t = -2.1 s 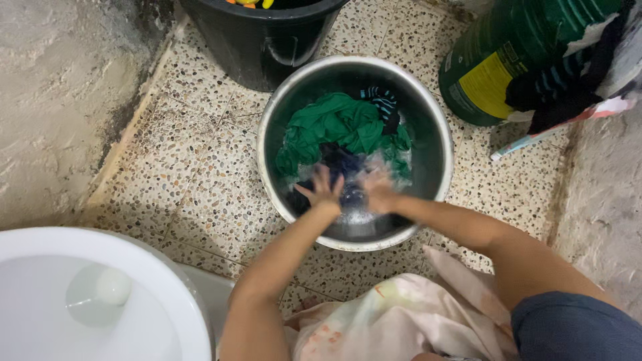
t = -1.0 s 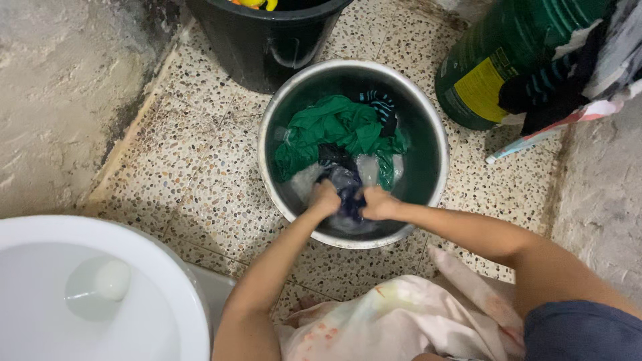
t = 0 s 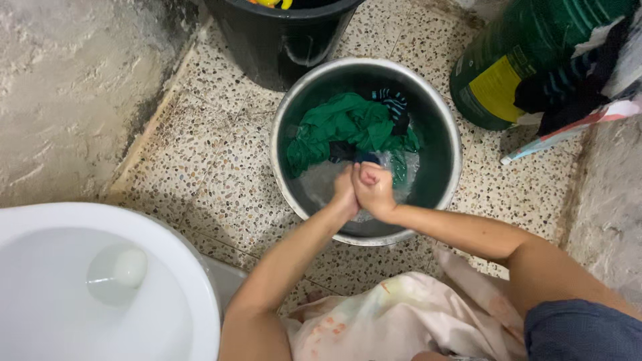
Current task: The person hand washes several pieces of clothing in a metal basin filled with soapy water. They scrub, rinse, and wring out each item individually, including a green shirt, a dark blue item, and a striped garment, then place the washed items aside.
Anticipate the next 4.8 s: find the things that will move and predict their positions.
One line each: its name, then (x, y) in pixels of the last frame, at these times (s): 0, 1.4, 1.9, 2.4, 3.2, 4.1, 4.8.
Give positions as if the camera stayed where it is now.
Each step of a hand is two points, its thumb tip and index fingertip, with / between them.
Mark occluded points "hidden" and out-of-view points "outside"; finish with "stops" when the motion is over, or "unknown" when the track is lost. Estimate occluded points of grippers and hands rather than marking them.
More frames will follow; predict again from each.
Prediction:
dark navy garment: (367, 160) (345, 189) (360, 197) (378, 156) (369, 164) outside (639, 32)
left hand: (353, 163)/(363, 170) (344, 225)/(333, 189) (352, 176)/(360, 179) (349, 142)/(387, 149) (387, 186)/(376, 180) (344, 202)/(344, 197) (344, 198)/(344, 198)
right hand: (356, 164)/(371, 180) (376, 212)/(372, 189) (391, 208)/(392, 209) (416, 117)/(376, 111) (352, 153)/(367, 155) outside outside

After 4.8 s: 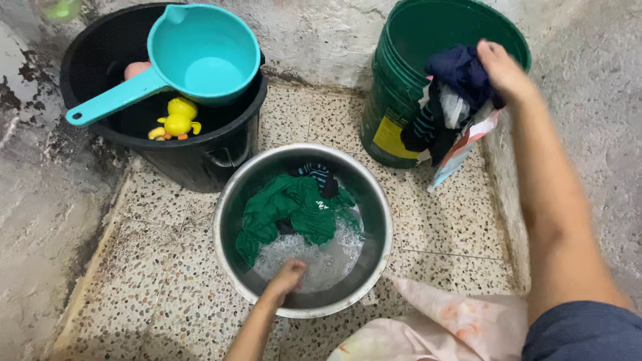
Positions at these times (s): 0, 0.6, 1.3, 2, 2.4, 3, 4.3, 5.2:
black sock with teal stripes: (319, 178) (319, 178) (313, 177) (322, 256) (296, 253) (307, 246) (285, 219) (313, 265)
left hand: (304, 266)/(305, 266) (303, 266)/(305, 265) (306, 255)/(307, 251) (285, 257)/(276, 254) (266, 247)/(268, 249) (288, 247)/(287, 248) (273, 215)/(273, 224) (291, 255)/(288, 253)
right hand: (498, 34)/(498, 32) (387, 112)/(387, 96) (321, 176)/(319, 169) (349, 232)/(342, 228) (319, 265)/(313, 248) (321, 255)/(314, 232) (291, 205)/(302, 197) (327, 261)/(315, 256)

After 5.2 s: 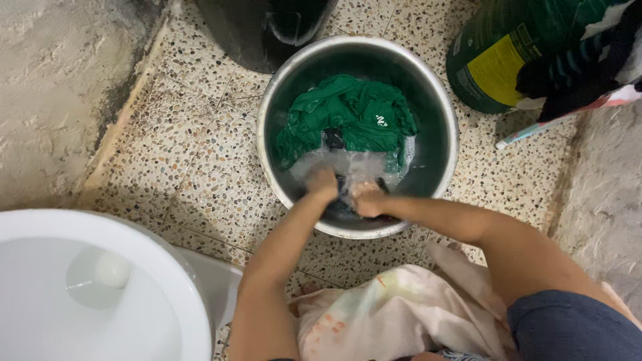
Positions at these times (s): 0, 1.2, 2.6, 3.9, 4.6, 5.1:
black sock with teal stripes: (344, 191) (349, 131) (360, 168) (351, 189) (356, 165) (338, 157)
left hand: (326, 174)/(322, 171) (317, 126)/(336, 121) (317, 157)/(311, 142) (338, 169)/(335, 164) (336, 136)/(352, 142) (319, 131)/(328, 134)
right hand: (362, 192)/(350, 182) (363, 118)/(360, 112) (399, 153)/(394, 146) (369, 197)/(359, 185) (334, 160)/(340, 161) (351, 151)/(353, 150)

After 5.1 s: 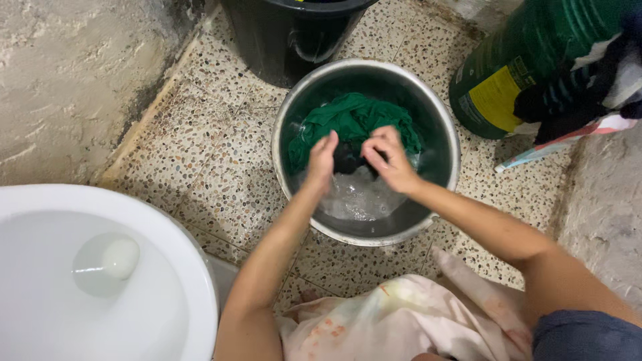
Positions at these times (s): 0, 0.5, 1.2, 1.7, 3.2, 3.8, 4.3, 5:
black sock with teal stripes: (350, 159) (356, 131) (351, 188) (350, 192) (362, 158) (353, 177) (353, 183) (354, 187)
left hand: (333, 135)/(341, 138) (282, 106)/(291, 113) (339, 199)/(346, 170) (337, 212)/(335, 179) (347, 147)/(357, 156) (314, 135)/(320, 141) (344, 191)/(331, 168) (330, 211)/(335, 187)
right hand: (365, 152)/(366, 152) (425, 140)/(448, 108) (369, 193)/(365, 181) (366, 218)/(357, 178) (343, 142)/(358, 153) (396, 165)/(389, 166) (370, 175)/(361, 157) (365, 188)/(367, 171)

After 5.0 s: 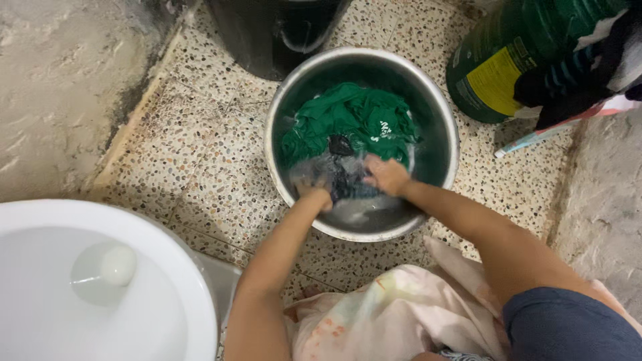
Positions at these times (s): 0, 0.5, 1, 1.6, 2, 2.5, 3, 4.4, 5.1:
black sock with teal stripes: (349, 185) (342, 173) (345, 185) (381, 172) (417, 188) outside hidden (635, 67) (635, 67)
left hand: (325, 210)/(329, 185) (329, 143)/(351, 145) (337, 140)/(352, 145) (357, 136)/(354, 145) (381, 170)/(369, 137) (353, 171)/(353, 164) (350, 172)/(349, 166) (305, 161)/(308, 156) (301, 160)/(291, 136)
right hand: (360, 185)/(361, 168) (351, 155)/(362, 149) (322, 176)/(335, 170) (364, 179)/(369, 163) (392, 185)/(398, 147) (567, 111)/(602, 77) unknown

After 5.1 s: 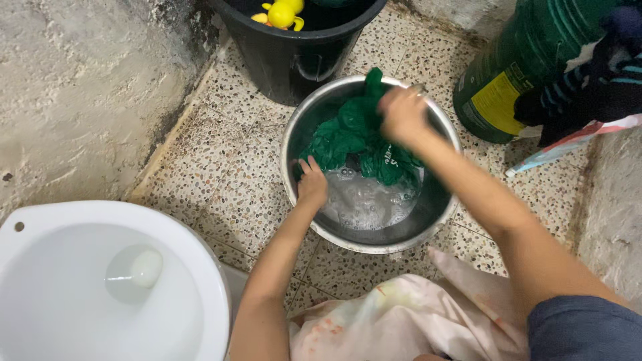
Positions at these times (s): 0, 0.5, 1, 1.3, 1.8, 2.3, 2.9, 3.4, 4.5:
green shirt: (363, 135) (378, 134) (371, 138) (377, 135) (381, 126) stops
black sock with teal stripes: (352, 161) (352, 161) (352, 161) (352, 161) (350, 168) (343, 186) (346, 198) (335, 173) (368, 156)
left hand: (317, 180)/(308, 158) (318, 170)/(315, 162) (325, 175)/(327, 168) (319, 170)/(318, 163) (321, 170)/(319, 166) (334, 168)/(340, 175) (323, 163)/(312, 139) (321, 160)/(311, 154) (355, 132)/(364, 132)
right hand: (394, 117)/(390, 101) (344, 145)/(338, 143) (344, 173)/(328, 164) (395, 110)/(383, 90) (357, 192)/(350, 173) (345, 193)/(339, 176) (364, 201)/(361, 187) (356, 203)/(351, 189) (371, 158)/(367, 151)

